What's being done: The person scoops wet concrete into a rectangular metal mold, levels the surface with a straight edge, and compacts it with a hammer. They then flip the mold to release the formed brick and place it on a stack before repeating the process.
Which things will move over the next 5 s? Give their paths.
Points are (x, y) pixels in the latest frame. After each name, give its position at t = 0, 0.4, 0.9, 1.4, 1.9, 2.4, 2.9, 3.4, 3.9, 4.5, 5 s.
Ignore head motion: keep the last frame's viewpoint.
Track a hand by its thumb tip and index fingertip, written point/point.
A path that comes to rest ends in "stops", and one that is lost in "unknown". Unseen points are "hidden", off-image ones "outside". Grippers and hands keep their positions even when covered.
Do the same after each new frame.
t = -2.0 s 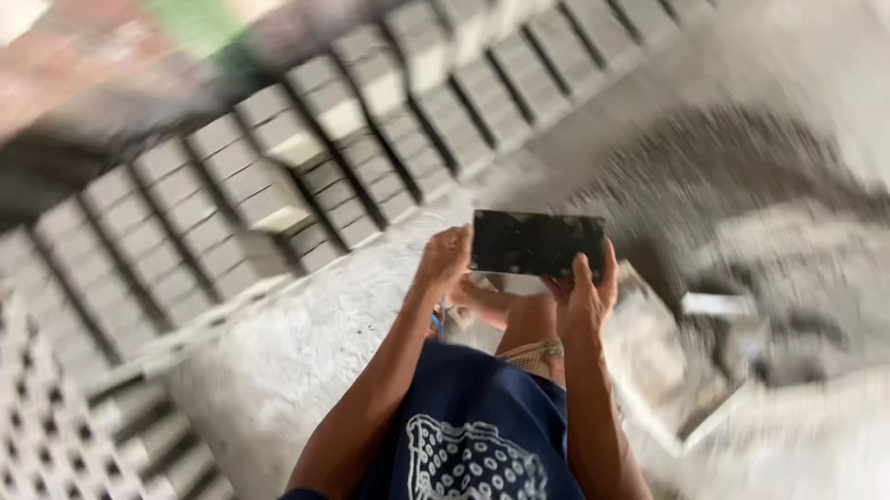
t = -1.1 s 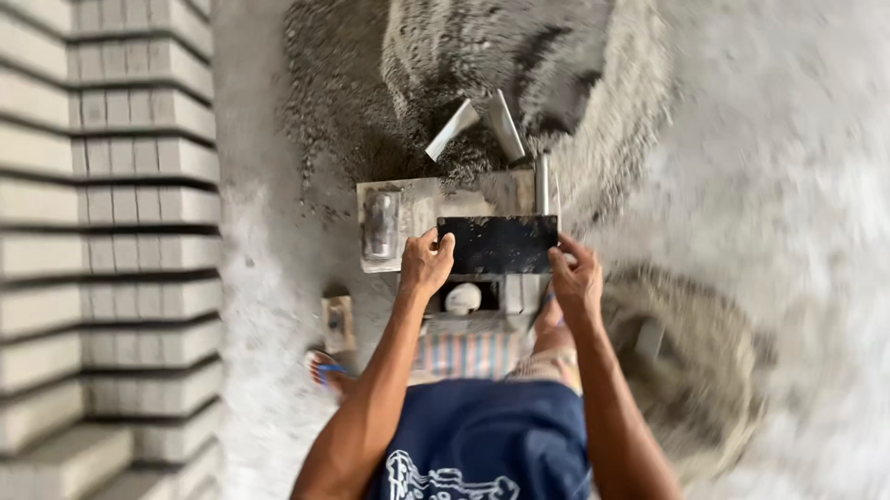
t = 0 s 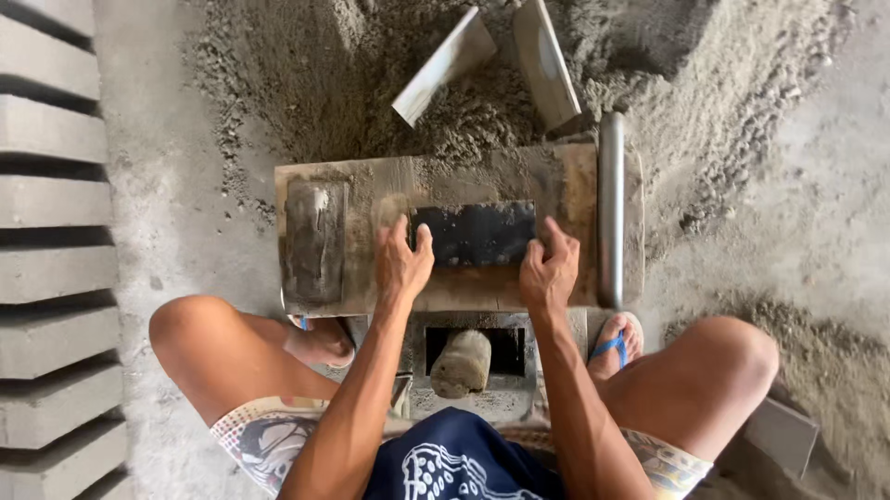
rectangular metal mold with handles: (476, 354) (476, 354) (476, 354) (477, 358) (474, 257) (483, 232) stops
metal scraper plate: (445, 65) (445, 65) (445, 65) (445, 65) (445, 65) (445, 65) outside outside outside (428, 38) (403, 14)
metal scraper plate: (547, 64) (547, 64) (547, 64) (547, 64) (547, 64) (547, 64) outside outside outside (565, 52) (581, 32)
left hand: (425, 227)/(405, 218) (424, 264)/(423, 268) (399, 335)/(380, 323) (384, 337)/(385, 350) (339, 226)/(352, 241) (343, 138)/(346, 136) outside/(425, 8) outside (445, 1)/outside (426, 69)/(433, 73) (403, 57)/(408, 66)
right hand: (536, 245)/(547, 220) (532, 250)/(538, 247) (551, 338)/(555, 324) (557, 351)/(566, 350) (611, 222)/(589, 244) (619, 175)/(614, 184) outside outside outside (557, 45)/(543, 69) (569, 51)/(561, 71)

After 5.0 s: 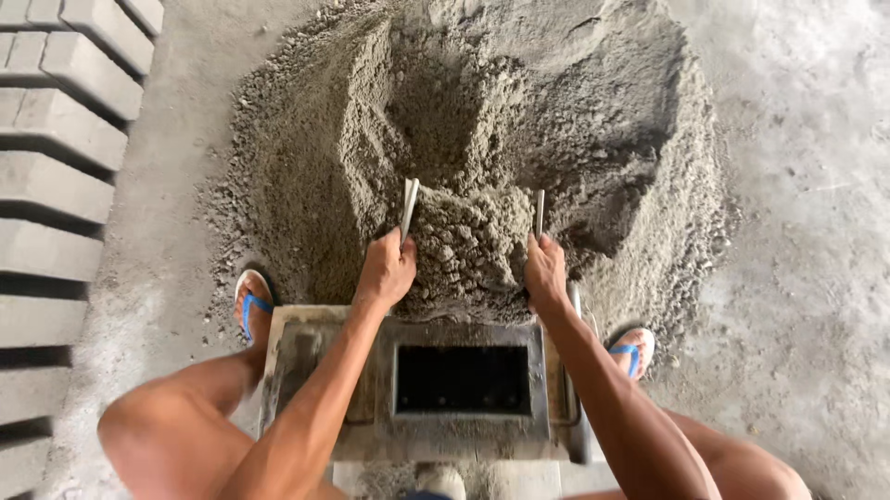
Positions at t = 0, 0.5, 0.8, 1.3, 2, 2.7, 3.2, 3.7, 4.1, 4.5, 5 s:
metal scraper plate: (409, 211) (430, 259) (439, 285) (469, 363) (416, 339) (459, 339) (357, 285) (468, 233) (453, 246) stops
metal scraper plate: (540, 219) (537, 254) (543, 291) (486, 431) (509, 349) (501, 385) (568, 289) (510, 234) (520, 243) stops
left hand: (406, 241)/(408, 244) (412, 300)/(410, 283) (418, 304)/(417, 310) (426, 375)/(449, 362) (420, 407)/(404, 382) (416, 369)/(462, 339) (343, 301)/(341, 287) (453, 244)/(440, 246) (236, 304)/(255, 283) (229, 493)/(197, 481) (147, 496)/(130, 484)
right hand: (532, 241)/(526, 252) (550, 287)/(540, 302) (569, 303)/(556, 325) (530, 431)/(512, 426) (545, 401)/(524, 356) (548, 407)/(543, 403) (563, 313)/(569, 323) (529, 253)/(540, 241) (354, 293)/(349, 284) (114, 495)/(127, 484) (45, 469)/(32, 455)

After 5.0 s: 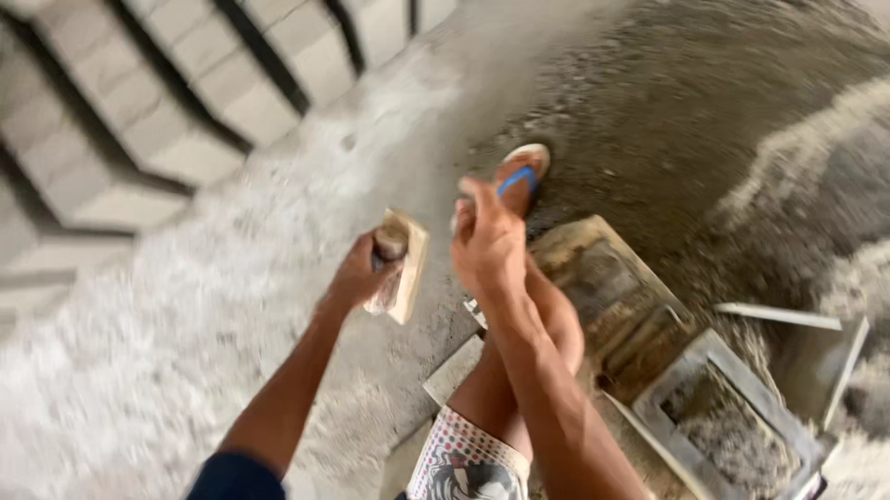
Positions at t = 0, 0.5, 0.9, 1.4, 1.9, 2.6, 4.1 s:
light wooden press block: (395, 264) (823, 430) (811, 480) (758, 457) (751, 436) (738, 429) (734, 427)
steel rod: outside outside (760, 491) outside outside outside outside
left hand: (409, 266)/(386, 238) (870, 492)/(840, 419) outside/(827, 482) outside/(791, 473) (692, 446)/(743, 378) (669, 427)/(728, 375) (674, 437)/(724, 375)
right hand: (464, 209)/(462, 187) outside (743, 469)/(747, 479) outside outside outside outside

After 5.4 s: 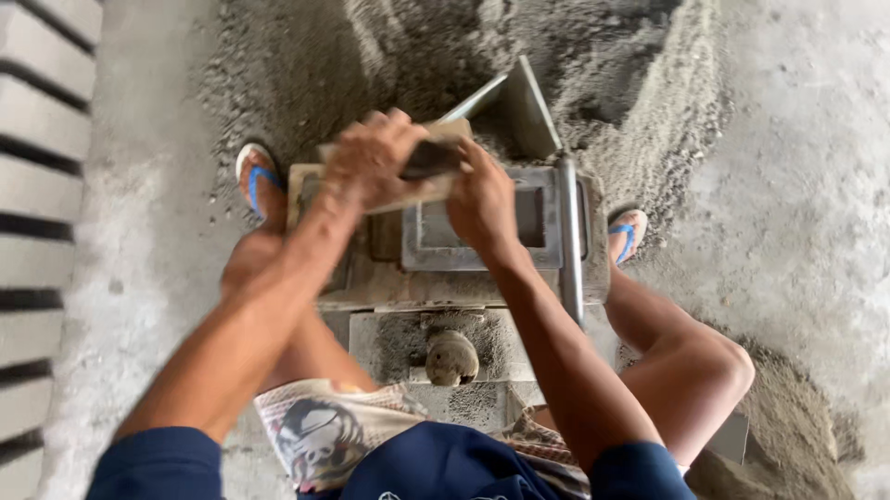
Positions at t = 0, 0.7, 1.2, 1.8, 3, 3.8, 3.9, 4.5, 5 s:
light wooden press block: (410, 164) (182, 386) hidden hidden hidden hidden hidden hidden hidden
flat metal leveling scraper: (729, 437) hidden hidden hidden (612, 438) (730, 452) (791, 447) (669, 247) (601, 196)
left hand: (429, 189)/(420, 141) (243, 383)/(208, 373) (341, 158)/(334, 126) (444, 171)/(445, 135) (753, 417)/(737, 404) (836, 391)/(814, 377) (853, 365)/(832, 352) (463, 171)/(470, 147) (441, 196)/(451, 165)
right hand: (457, 173)/(461, 128) (211, 367)/(215, 363) (474, 207)/(469, 184) (466, 181)/(471, 146) (617, 443)/(606, 447) (709, 442)/(707, 459) (754, 437)/(756, 452) (623, 267)/(648, 258) (581, 221)/(601, 215)

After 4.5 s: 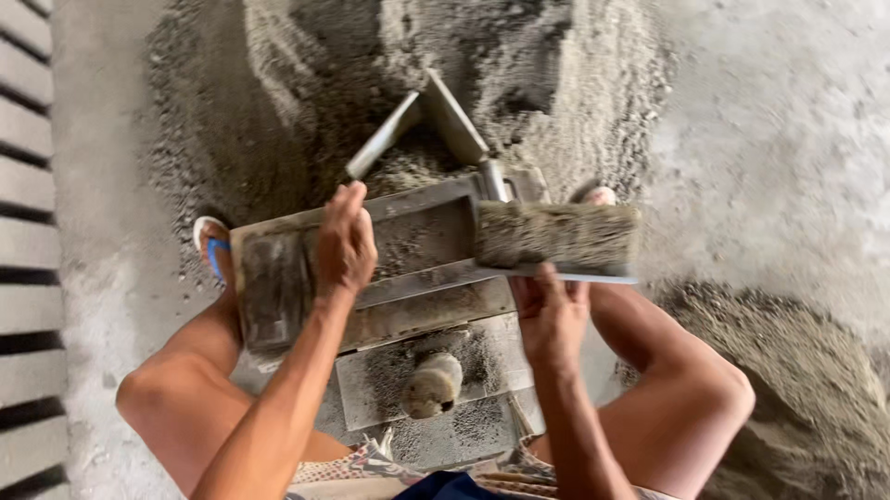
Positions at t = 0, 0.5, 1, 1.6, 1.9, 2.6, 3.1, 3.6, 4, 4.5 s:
flat metal leveling scraper: (558, 243) (500, 209) (365, 261) (455, 226) (483, 204) (503, 218) (365, 266) (493, 221) (460, 183) (493, 196)
left hand: (361, 212)/(364, 186) (351, 239)/(356, 207) (301, 238)/(307, 204) (354, 239)/(349, 209) (351, 239)/(346, 207) (345, 237)/(343, 203) (292, 249)/(293, 210) (349, 240)/(347, 207) (348, 241)/(347, 208) (368, 243)/(368, 208)
right hand: (544, 265)/(567, 251) (492, 230)/(515, 217) (372, 261)/(401, 209) (456, 223)/(490, 157) (501, 214)/(520, 198) (505, 233)/(533, 226) (365, 279)/(395, 278) (492, 232)/(523, 238) (464, 201)/(494, 194) (499, 214)/(525, 199)

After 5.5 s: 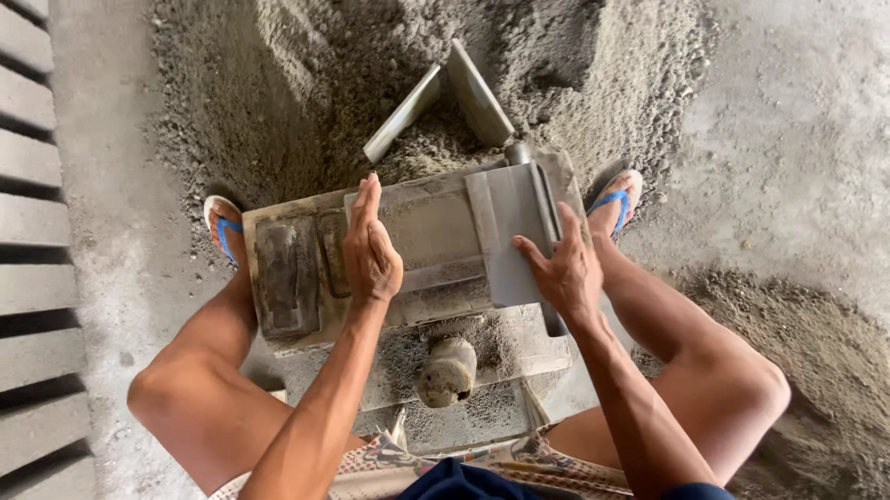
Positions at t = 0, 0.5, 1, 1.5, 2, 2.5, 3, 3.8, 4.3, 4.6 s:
steel rod: (537, 236) (537, 236) (537, 236) (537, 236) (537, 236) (537, 236) (526, 246) (536, 239) (518, 232) (443, 308)
flat metal leveling scraper: (515, 233) (847, 310) (769, 398) stops
dark press plate with handle: (288, 278) (288, 278) (288, 278) (288, 278) (288, 278) (285, 290) (403, 244) (448, 239) (437, 234) (421, 242)
left hand: (372, 222)/(379, 181) (775, 274)/(802, 243) (708, 238)/(692, 241) (534, 125)/(541, 121) (417, 169)/(418, 183) (303, 276)/(271, 294) (411, 265)/(383, 235) (459, 259)/(442, 223) (471, 250)/(449, 201) (423, 288)/(388, 221)
right hand: (512, 235)/(557, 203) (876, 331)/outside (802, 283)/(813, 270) (541, 211)/(521, 182) (436, 182)/(465, 196) (401, 276)/(383, 255) (553, 240)/(544, 258) (550, 234)/(551, 230) (508, 215)/(517, 188) (435, 262)/(445, 287)

